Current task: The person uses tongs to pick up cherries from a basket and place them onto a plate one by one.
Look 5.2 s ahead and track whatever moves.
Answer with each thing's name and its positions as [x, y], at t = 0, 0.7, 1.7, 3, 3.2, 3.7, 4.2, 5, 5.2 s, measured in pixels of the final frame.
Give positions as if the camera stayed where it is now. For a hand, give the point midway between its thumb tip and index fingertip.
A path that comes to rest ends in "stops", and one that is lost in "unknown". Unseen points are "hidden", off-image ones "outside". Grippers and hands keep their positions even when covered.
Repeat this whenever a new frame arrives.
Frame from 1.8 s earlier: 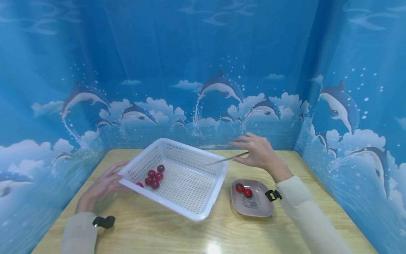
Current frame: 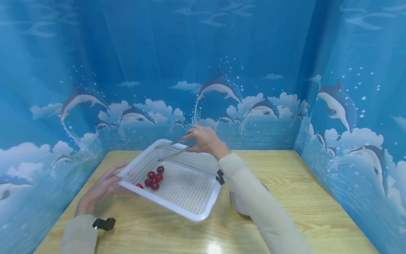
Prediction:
metal tongs: [175, 149] [173, 157] [172, 161] [168, 148] [170, 147] [176, 146] [183, 149] [204, 151] [210, 153]
red cherry: [160, 169] [160, 169] [160, 170] [153, 155] [156, 152] [160, 152] [166, 155] [183, 156] [189, 157]
right hand: [183, 146] [179, 155] [177, 161] [176, 148] [178, 146] [184, 146] [190, 147] [208, 151] [215, 153]

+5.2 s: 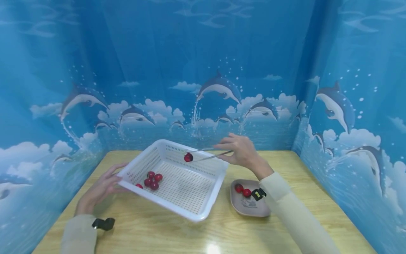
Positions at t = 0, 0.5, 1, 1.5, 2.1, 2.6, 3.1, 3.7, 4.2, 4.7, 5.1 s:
metal tongs: [210, 153] [218, 156] [226, 157] [241, 159] [255, 163] [266, 169] [273, 174] [276, 183] [275, 185] [271, 176] [265, 167]
red cherry: [188, 157] [196, 160] [203, 160] [216, 162] [229, 166] [241, 169] [248, 176] [253, 186] stops
right hand: [214, 153] [223, 156] [231, 157] [244, 160] [257, 166] [270, 170] [277, 177] [280, 184] [281, 186] [272, 178] [263, 168]

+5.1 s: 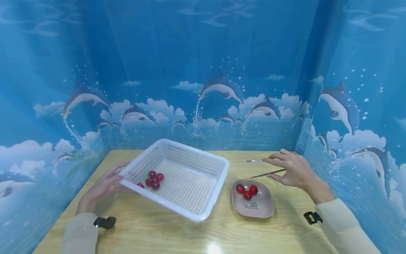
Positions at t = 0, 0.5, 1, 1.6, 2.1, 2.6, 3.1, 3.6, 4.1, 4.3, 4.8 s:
metal tongs: [266, 168] [256, 160] [238, 155] [211, 151] [194, 153] [186, 155] [178, 155] [173, 161] [169, 165] stops
right hand: [265, 169] [253, 161] [240, 155] [215, 151] [202, 152] [192, 152] [184, 153] [178, 159] [175, 162] stops

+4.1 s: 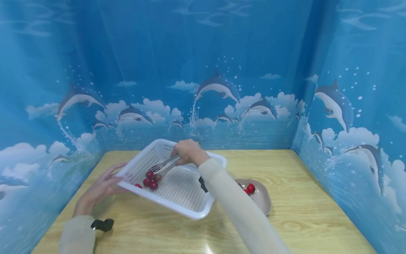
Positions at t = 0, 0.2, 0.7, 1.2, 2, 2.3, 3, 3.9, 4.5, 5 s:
metal tongs: [166, 165] [167, 165] [167, 166] [168, 160] [172, 156] [176, 155] [186, 154] [209, 155] [226, 158] [244, 164]
red cherry: [157, 177] [157, 177] [156, 176] [155, 169] [158, 163] [160, 162] [168, 162] [188, 162] [203, 165] [218, 168]
right hand: [172, 163] [172, 164] [172, 163] [173, 158] [178, 154] [183, 153] [192, 153] [213, 154] [229, 159] [248, 165]

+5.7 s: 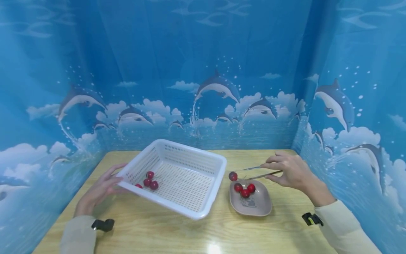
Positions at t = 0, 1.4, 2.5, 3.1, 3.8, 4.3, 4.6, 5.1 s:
metal tongs: [259, 172] [257, 184] [238, 154] [210, 150] [190, 155] [173, 162] [167, 165] [163, 169]
red cherry: [233, 176] [237, 194] stops
right hand: [263, 174] [263, 183] [243, 154] [216, 149] [193, 152] [180, 158] [175, 161] [169, 165]

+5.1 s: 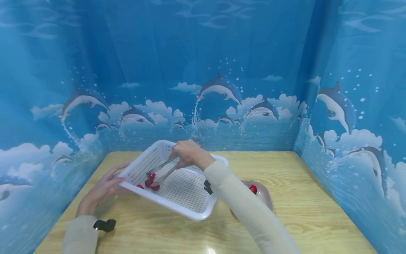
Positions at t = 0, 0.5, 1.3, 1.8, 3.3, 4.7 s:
metal tongs: [165, 169] [165, 173] [167, 170] [170, 168] [201, 161] [248, 164]
red cherry: [155, 186] [155, 185] [155, 180] [157, 177] [182, 168] [222, 169]
right hand: [171, 166] [171, 171] [172, 167] [176, 165] [207, 160] [252, 165]

